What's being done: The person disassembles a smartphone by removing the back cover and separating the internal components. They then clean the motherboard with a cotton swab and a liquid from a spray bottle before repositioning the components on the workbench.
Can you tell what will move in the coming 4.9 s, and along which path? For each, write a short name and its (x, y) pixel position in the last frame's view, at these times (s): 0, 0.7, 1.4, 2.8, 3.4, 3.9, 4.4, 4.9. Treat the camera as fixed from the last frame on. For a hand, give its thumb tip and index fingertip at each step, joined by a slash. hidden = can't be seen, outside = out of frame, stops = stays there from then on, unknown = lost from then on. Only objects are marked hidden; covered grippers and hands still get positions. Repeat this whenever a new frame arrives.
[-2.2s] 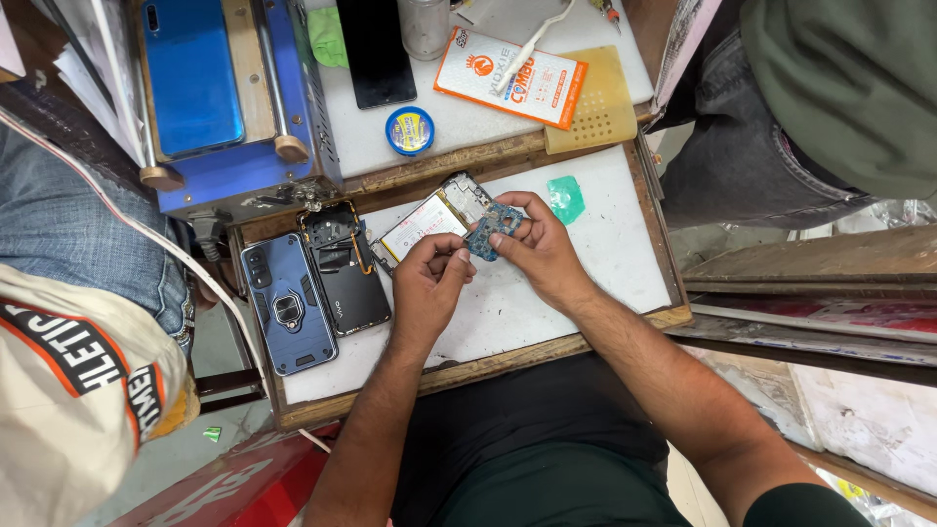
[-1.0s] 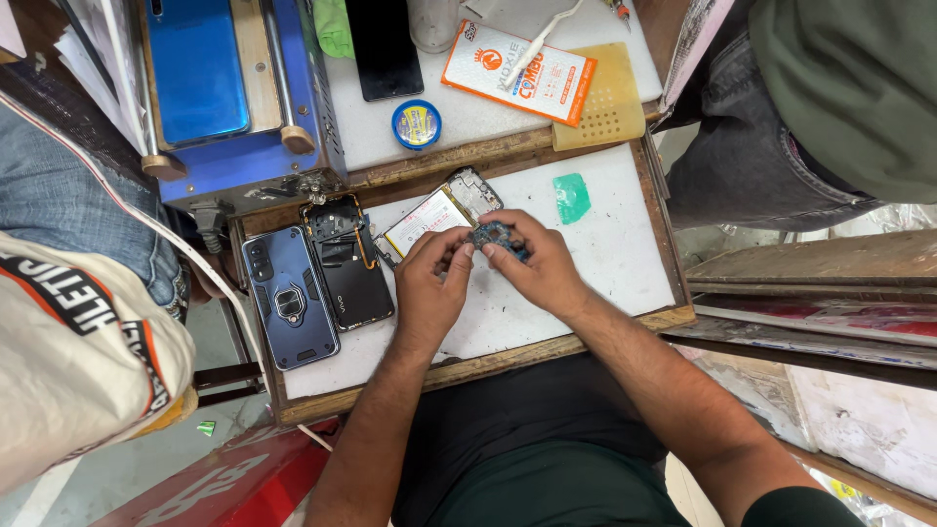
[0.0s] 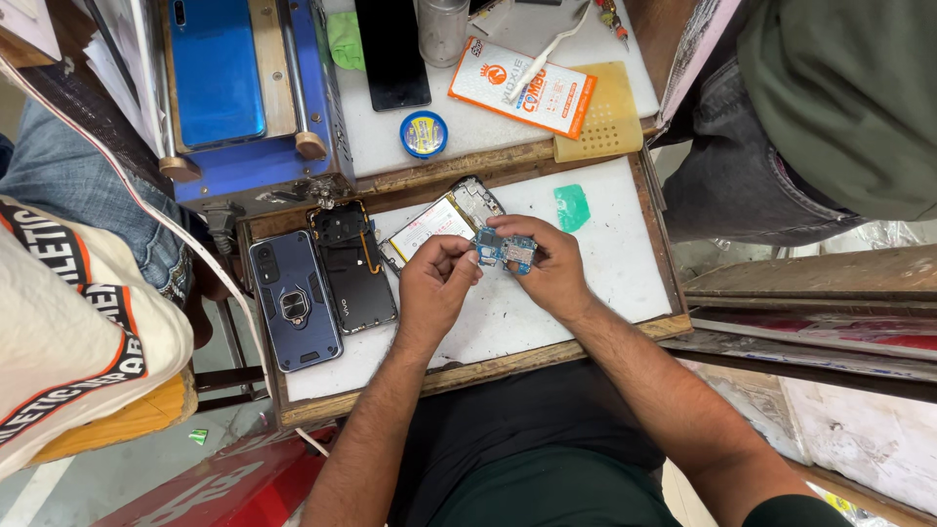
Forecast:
right hand: (501, 255)/(499, 233) (497, 253)/(496, 228) (498, 251)/(490, 229) stops

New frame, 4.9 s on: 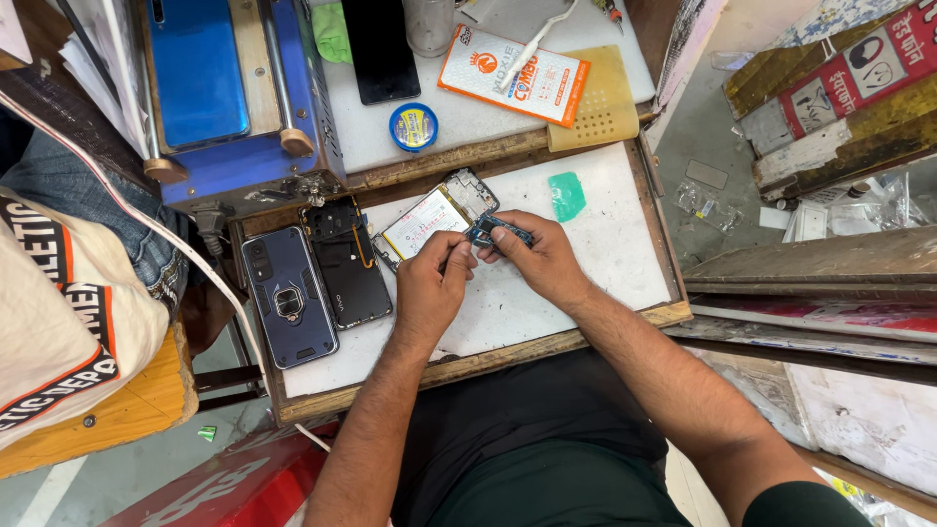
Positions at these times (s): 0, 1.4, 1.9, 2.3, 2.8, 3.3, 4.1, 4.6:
left hand: (467, 247)/(469, 248) (479, 252)/(485, 259) (474, 249)/(475, 246) (474, 248)/(476, 250) (479, 251)/(483, 256) (483, 256)/(488, 271) (476, 247)/(476, 254) (479, 249)/(473, 256)
right hand: (497, 233)/(481, 225) (495, 241)/(490, 231) (498, 235)/(488, 226) (493, 244)/(487, 229) (491, 249)/(491, 240) (491, 250)/(492, 244) (501, 232)/(491, 227) (494, 247)/(490, 235)

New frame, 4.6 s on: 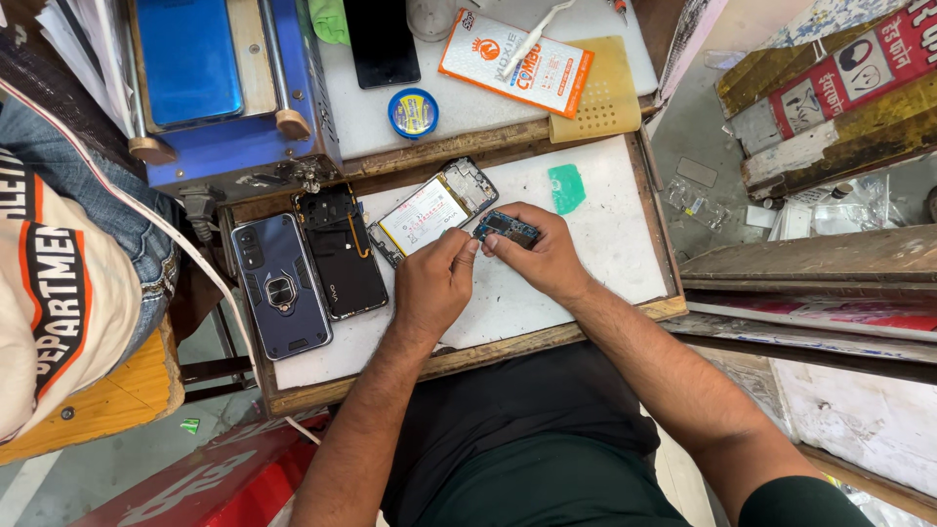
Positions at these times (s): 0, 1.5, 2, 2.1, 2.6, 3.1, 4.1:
left hand: (476, 241)/(468, 248) (479, 248)/(481, 266) (467, 240)/(467, 232) (462, 239)/(464, 229) (462, 240)/(467, 222) (463, 244)/(466, 232) (460, 246)/(457, 240)
right hand: (490, 240)/(487, 227) (484, 240)/(484, 232) (499, 222)/(492, 209) (495, 224)/(488, 210) (494, 223)/(482, 220) (487, 234)/(476, 222) (484, 233)/(467, 222)

